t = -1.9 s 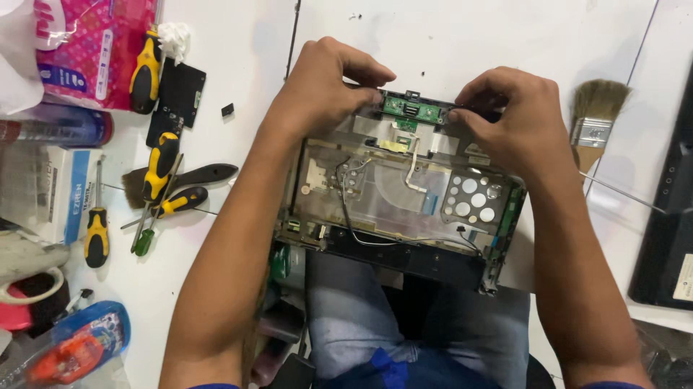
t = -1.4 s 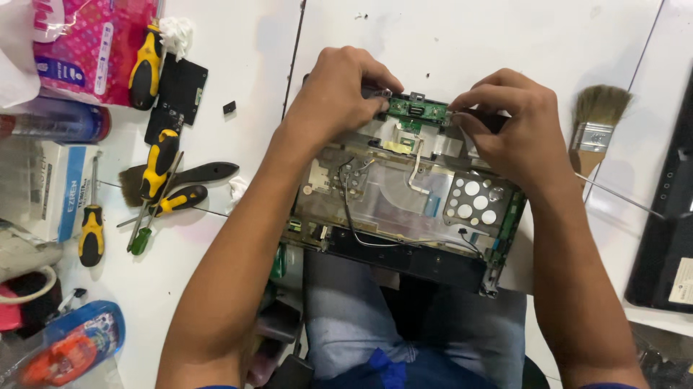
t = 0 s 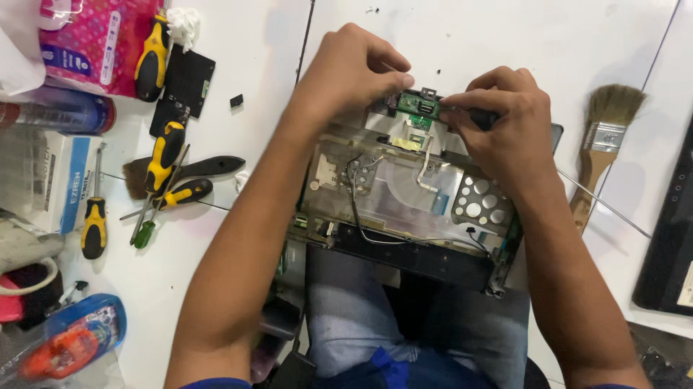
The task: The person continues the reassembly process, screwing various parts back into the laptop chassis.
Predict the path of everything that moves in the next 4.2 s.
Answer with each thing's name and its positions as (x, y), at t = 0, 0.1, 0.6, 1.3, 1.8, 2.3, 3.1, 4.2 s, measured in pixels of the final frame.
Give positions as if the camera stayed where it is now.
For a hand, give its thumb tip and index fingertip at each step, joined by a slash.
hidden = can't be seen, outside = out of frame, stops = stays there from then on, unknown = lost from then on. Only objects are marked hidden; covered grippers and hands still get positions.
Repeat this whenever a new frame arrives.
small green circuit board with metal bracket: (418, 105) (417, 104) (418, 105) (424, 112) (422, 112) (430, 115) (454, 92) (442, 99)
left hand: (411, 83)/(409, 72) (389, 84)/(392, 72) (392, 102)/(397, 87) (420, 114)/(423, 101) (412, 121)/(431, 94) (412, 118)/(423, 106) (442, 93)/(440, 68) (361, 92)/(366, 77)
right hand: (440, 111)/(444, 100) (439, 113)/(444, 99) (441, 114)/(444, 102) (443, 122)/(446, 112) (445, 123)/(446, 105) (447, 124)/(449, 112) (475, 103)/(479, 96) (470, 109)/(472, 104)

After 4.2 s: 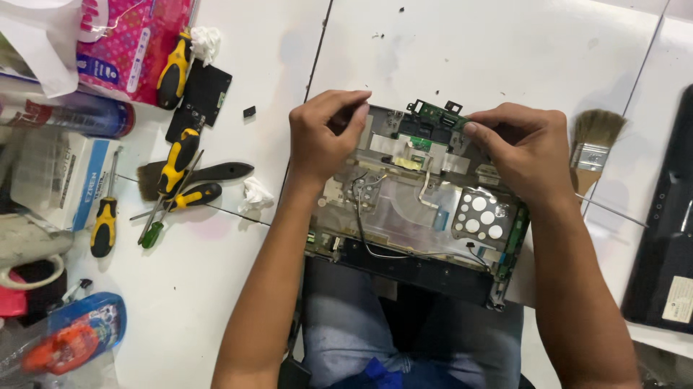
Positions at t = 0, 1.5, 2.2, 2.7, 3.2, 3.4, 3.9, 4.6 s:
small green circuit board with metal bracket: (439, 117) (432, 122) (416, 124) (421, 120) (422, 124) stops
left hand: (365, 107)/(369, 94) (368, 110)/(376, 105) (369, 111)/(375, 104) (384, 121)/(380, 116) (386, 122)/(383, 117) (387, 123)/(382, 117) (388, 123)/(382, 115) (387, 123)/(383, 122)
right hand: (465, 127)/(466, 122) (461, 123)/(459, 118) (446, 123)/(443, 117) (448, 119)/(448, 113) (450, 123)/(448, 117) (451, 124)/(449, 119) (445, 122)/(444, 118) (448, 126)/(443, 119)

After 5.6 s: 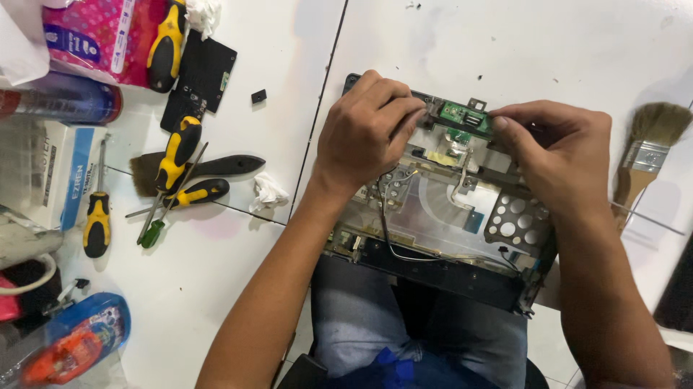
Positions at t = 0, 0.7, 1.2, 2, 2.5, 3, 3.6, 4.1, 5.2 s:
left hand: (421, 111)/(417, 104) (420, 111)/(418, 102) (424, 119)/(426, 109) (427, 133)/(442, 109) (470, 186)/(483, 140) (473, 184)/(488, 131) (473, 183)/(486, 130) (474, 183)/(485, 131) (463, 190)/(485, 134)
right hand: (491, 121)/(492, 114) (494, 121)/(495, 113) (493, 121)/(494, 113) (492, 120)/(498, 114) (494, 120)/(495, 115) (495, 120)/(495, 113) (496, 120)/(496, 113) (523, 135)/(507, 119) (514, 140)/(515, 129)

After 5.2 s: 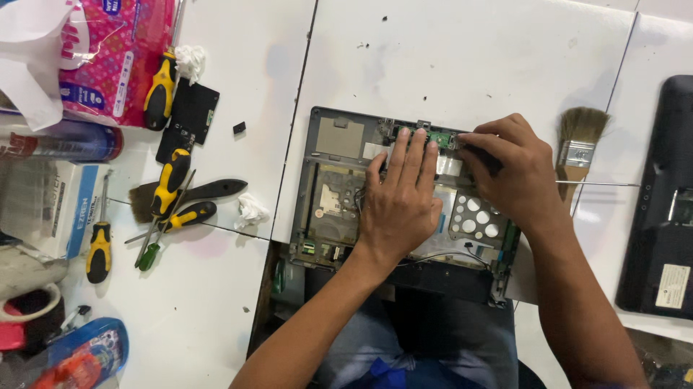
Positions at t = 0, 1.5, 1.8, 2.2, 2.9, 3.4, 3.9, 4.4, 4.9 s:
left hand: (424, 195)/(434, 144) (431, 189)/(434, 140) (429, 190)/(433, 142) (427, 190)/(433, 142) (423, 196)/(432, 142) (425, 193)/(429, 141) (426, 188)/(429, 139) (422, 196)/(435, 142) (372, 138)/(376, 116)

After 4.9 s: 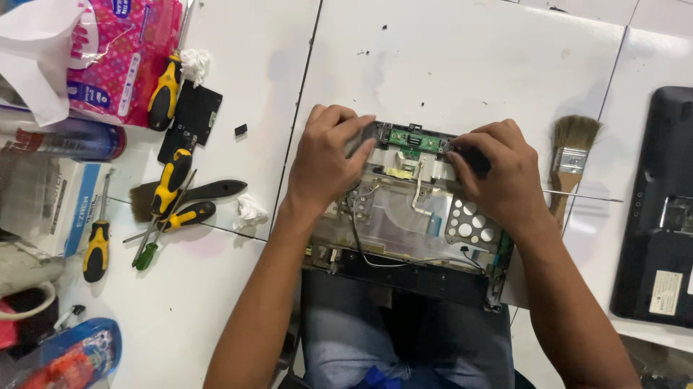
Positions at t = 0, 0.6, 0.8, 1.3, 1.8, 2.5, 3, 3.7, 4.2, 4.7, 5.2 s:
small green circuit board with metal bracket: (415, 140) (415, 140) (417, 144) (414, 150) (414, 151) (413, 149) (414, 145) (412, 139) (414, 138) (417, 137) (444, 133)
left hand: (370, 143)/(374, 121) (381, 135)/(381, 133) (382, 140)/(381, 141) (381, 151)/(380, 144) (379, 151)/(378, 147) (378, 147)/(380, 143) (379, 142)/(380, 138) (378, 139)/(374, 128) (378, 141)/(376, 131) (385, 149)/(385, 132) (434, 132)/(436, 129)
right hand: (453, 152)/(456, 143) (450, 152)/(457, 141) (453, 155)/(456, 144) (453, 161)/(455, 148) (450, 161)/(453, 152) (450, 162)/(453, 149) (451, 159)/(456, 147) (451, 150)/(457, 140) (452, 148)/(458, 135) (452, 144)/(457, 128) (468, 141)/(475, 126)

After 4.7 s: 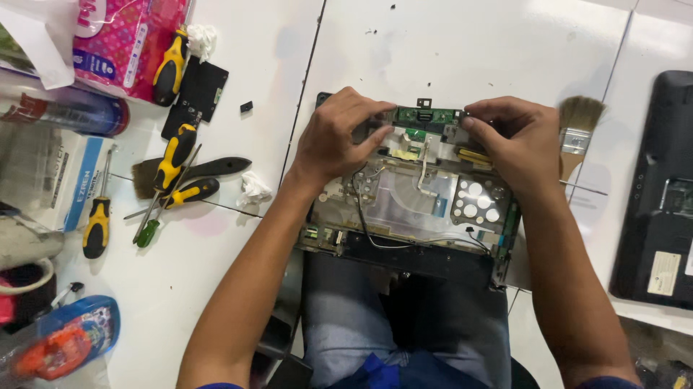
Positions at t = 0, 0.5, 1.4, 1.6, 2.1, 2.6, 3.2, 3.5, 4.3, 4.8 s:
small green circuit board with metal bracket: (424, 116) (453, 110) (412, 122) (407, 125) (410, 136) (432, 137) (430, 109) (424, 110) (428, 109) (414, 116)
left hand: (392, 128)/(392, 110) (443, 108)/(445, 104) (430, 127)/(420, 129) (426, 135)/(416, 137) (403, 135)/(410, 143) (419, 153)/(425, 126) (420, 113)/(426, 101) (413, 113)/(417, 101) (414, 106)/(419, 87) (399, 130)/(398, 102)
right hand: (459, 123)/(464, 106) (476, 119)/(483, 103) (437, 142)/(439, 130) (432, 140)/(434, 130) (432, 146)/(430, 144) (450, 141)/(448, 139) (445, 108)/(444, 111) (440, 116)/(442, 91) (445, 122)/(441, 105) (436, 130)/(432, 113)

